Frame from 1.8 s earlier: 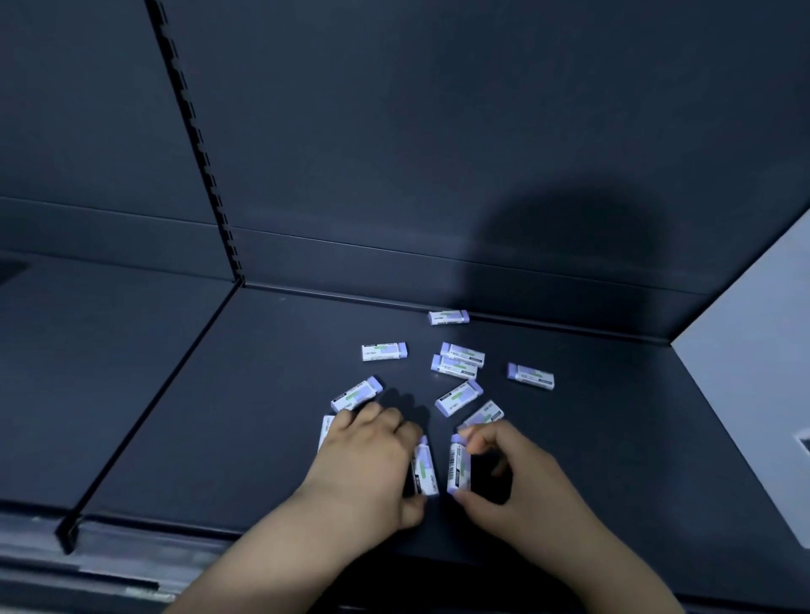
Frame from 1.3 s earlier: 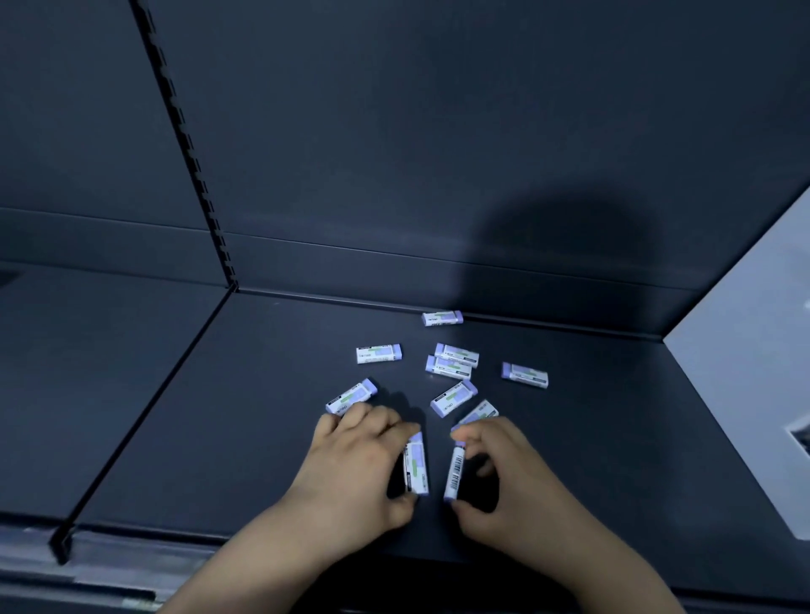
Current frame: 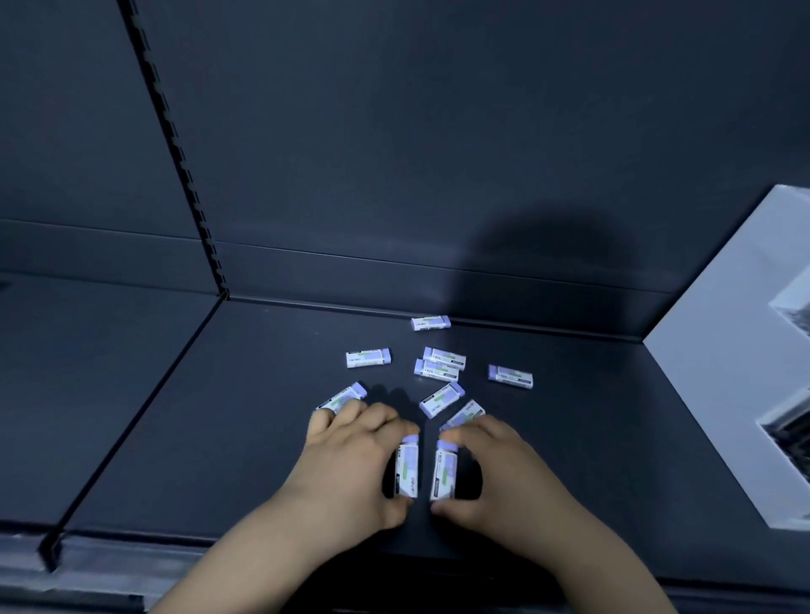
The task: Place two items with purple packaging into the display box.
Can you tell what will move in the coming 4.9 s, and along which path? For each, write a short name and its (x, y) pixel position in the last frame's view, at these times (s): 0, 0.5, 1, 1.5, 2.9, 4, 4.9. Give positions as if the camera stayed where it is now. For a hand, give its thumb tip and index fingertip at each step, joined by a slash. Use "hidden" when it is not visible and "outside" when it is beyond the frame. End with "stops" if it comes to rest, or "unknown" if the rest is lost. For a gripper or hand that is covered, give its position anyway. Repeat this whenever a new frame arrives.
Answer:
purple-wrapped eraser: (406, 466) (265, 427) outside outside outside stops
purple-wrapped eraser: (444, 471) (295, 424) (14, 420) outside outside stops
purple-wrapped eraser: hidden hidden (361, 452) (361, 452) (361, 452) (361, 452) (382, 449)
left hand: (418, 500)/(429, 425) (252, 477)/(265, 396) outside outside outside (261, 455)/(287, 392) (315, 455)/(336, 401)
right hand: (426, 500)/(427, 429) (258, 455)/(270, 375) outside outside outside (329, 452)/(353, 401) (394, 455)/(392, 441)

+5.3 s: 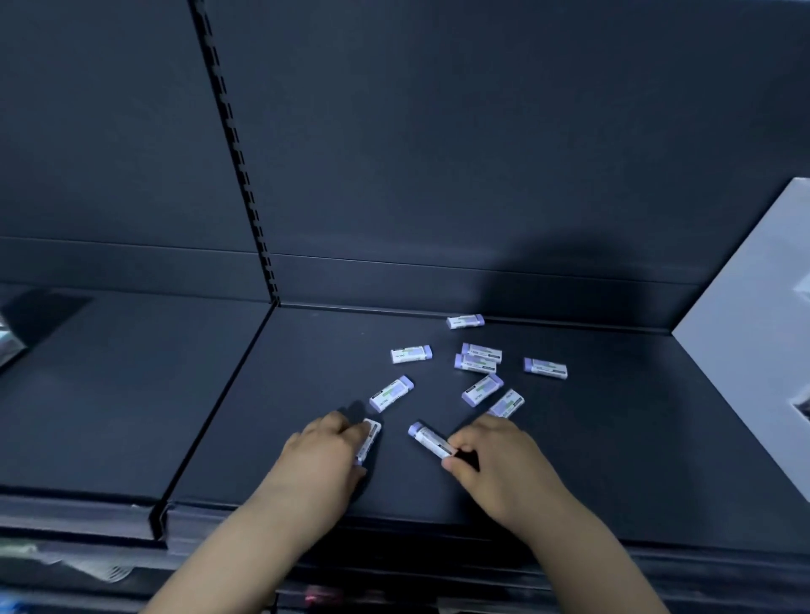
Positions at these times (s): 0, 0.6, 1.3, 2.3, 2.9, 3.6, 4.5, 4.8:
purple-wrapped eraser: (367, 441) (386, 458) (401, 471) (388, 468) (397, 461) (301, 424) outside outside
purple-wrapped eraser: (432, 442) (430, 447) (431, 445) (419, 438) (423, 447) (333, 424) (24, 400) outside
left hand: (367, 447)/(376, 398) (367, 453)/(407, 425) (395, 471)/(409, 472) (405, 463)/(404, 420) (407, 482)/(399, 412) (289, 492)/(294, 415) outside outside
right hand: (439, 448)/(441, 437) (429, 458)/(439, 439) (427, 458)/(441, 445) (423, 487)/(392, 481) (421, 468)/(416, 419) (314, 458)/(320, 393) outside/(5, 371) outside

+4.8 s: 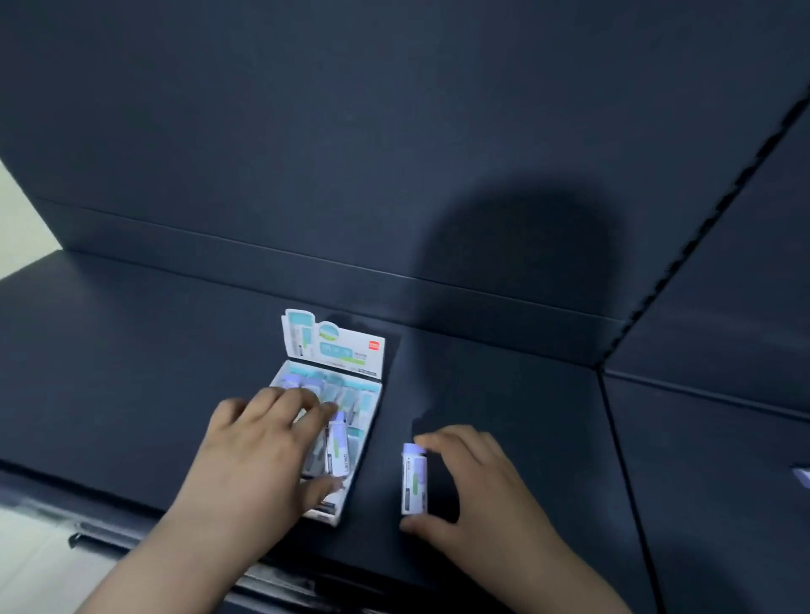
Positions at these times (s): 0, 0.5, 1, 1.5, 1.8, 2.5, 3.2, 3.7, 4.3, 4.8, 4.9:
purple-wrapped eraser: (337, 444) (328, 415) stops
purple-wrapped eraser: (414, 479) (343, 419) stops
left hand: (324, 520)/(320, 432) (299, 479)/(318, 403) (321, 471)/(335, 403) (463, 529)/(465, 460) (671, 557)/(657, 471) (645, 613)/(631, 545) outside outside outside outside outside
right hand: (393, 520)/(398, 434) (315, 435)/(340, 369) (327, 444)/(369, 372) (483, 498)/(515, 421) (666, 568)/(668, 485) (747, 568)/(739, 498) outside outside outside outside outside

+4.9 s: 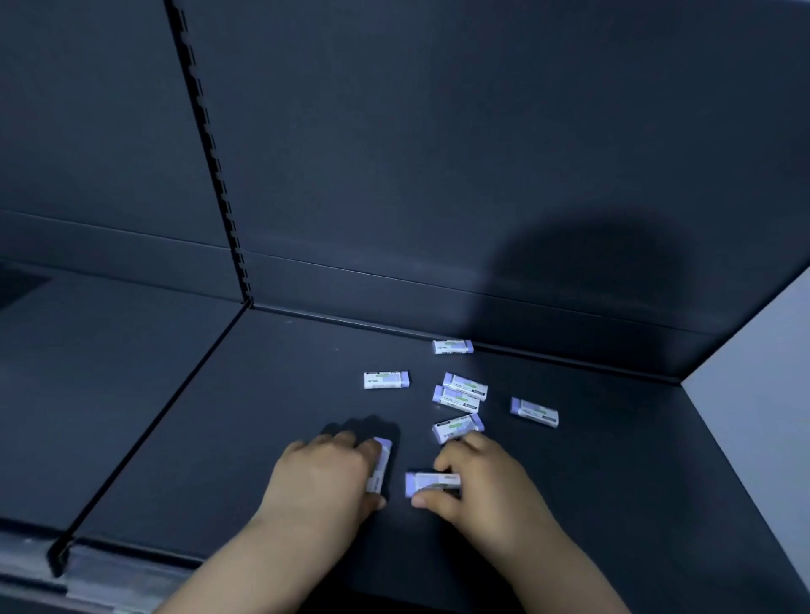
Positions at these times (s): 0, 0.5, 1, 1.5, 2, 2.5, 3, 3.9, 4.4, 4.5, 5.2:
purple-wrapped eraser: (378, 465) (379, 468) (374, 466) (263, 429) outside outside outside outside hidden hidden hidden
purple-wrapped eraser: (432, 484) (418, 485) (419, 490) (315, 426) outside outside outside outside stops
left hand: (391, 473)/(387, 420) (393, 477)/(389, 421) (395, 494)/(391, 409) (274, 473)/(280, 407) outside outside outside outside outside outside (121, 442)/(154, 382)
right hand: (407, 491)/(428, 462) (389, 496)/(414, 458) (402, 534)/(405, 446) (285, 476)/(307, 391) outside outside outside outside outside outside (154, 537)/(204, 468)

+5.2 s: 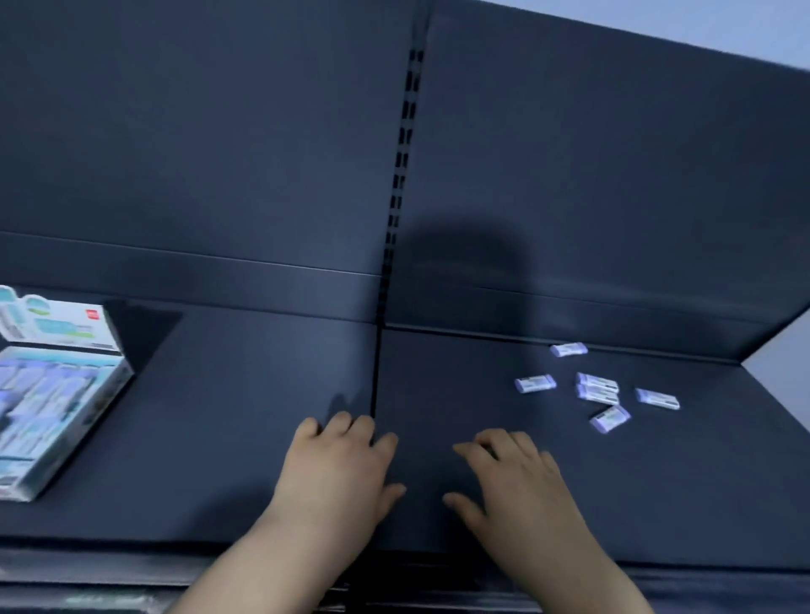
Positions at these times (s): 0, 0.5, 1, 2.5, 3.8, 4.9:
purple-wrapped eraser: (535, 384) (535, 384) (535, 384) (554, 425) (265, 453) (4, 421)
purple-wrapped eraser: (610, 418) (610, 418) (610, 418) (622, 435) (308, 461) (32, 416)
left hand: (411, 462)/(401, 406) (452, 439)/(447, 395) (548, 416)/(534, 379) (555, 436)/(542, 400) (292, 507)/(273, 431) (3, 499)/(21, 408)
right hand: (442, 541)/(454, 477) (463, 528)/(479, 481) (616, 429)/(616, 396) (624, 463)/(627, 410) (295, 502)/(297, 421) outside/(32, 365)

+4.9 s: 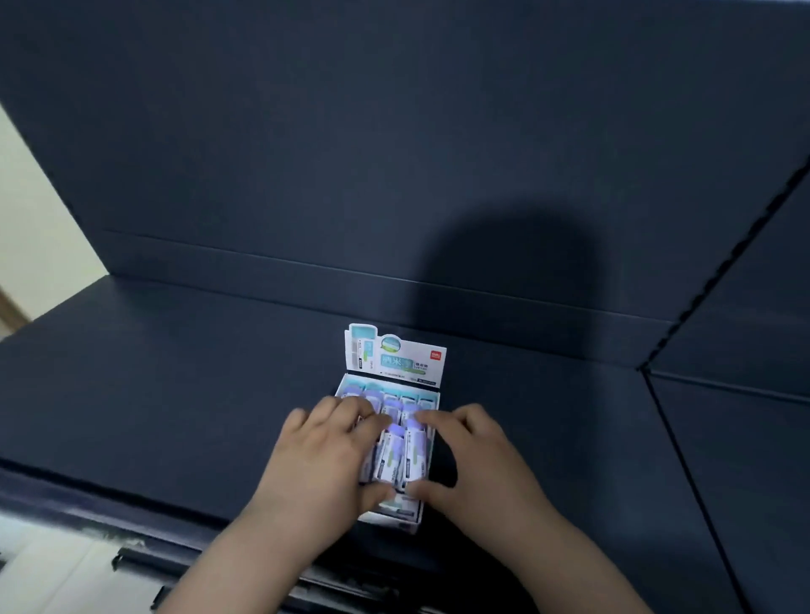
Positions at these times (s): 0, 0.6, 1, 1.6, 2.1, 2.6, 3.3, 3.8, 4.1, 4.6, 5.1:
purple-wrapped eraser: (389, 454) (384, 458) (393, 461) (408, 466) hidden hidden hidden hidden hidden hidden hidden
left hand: (389, 528)/(383, 440) (383, 535)/(379, 443) (404, 461)/(397, 435) (650, 513)/(625, 459) outside outside outside outside outside outside outside
right hand: (400, 482)/(407, 404) (392, 480)/(407, 400) (407, 455)/(422, 391) (647, 496)/(641, 430) outside outside outside outside outside outside outside

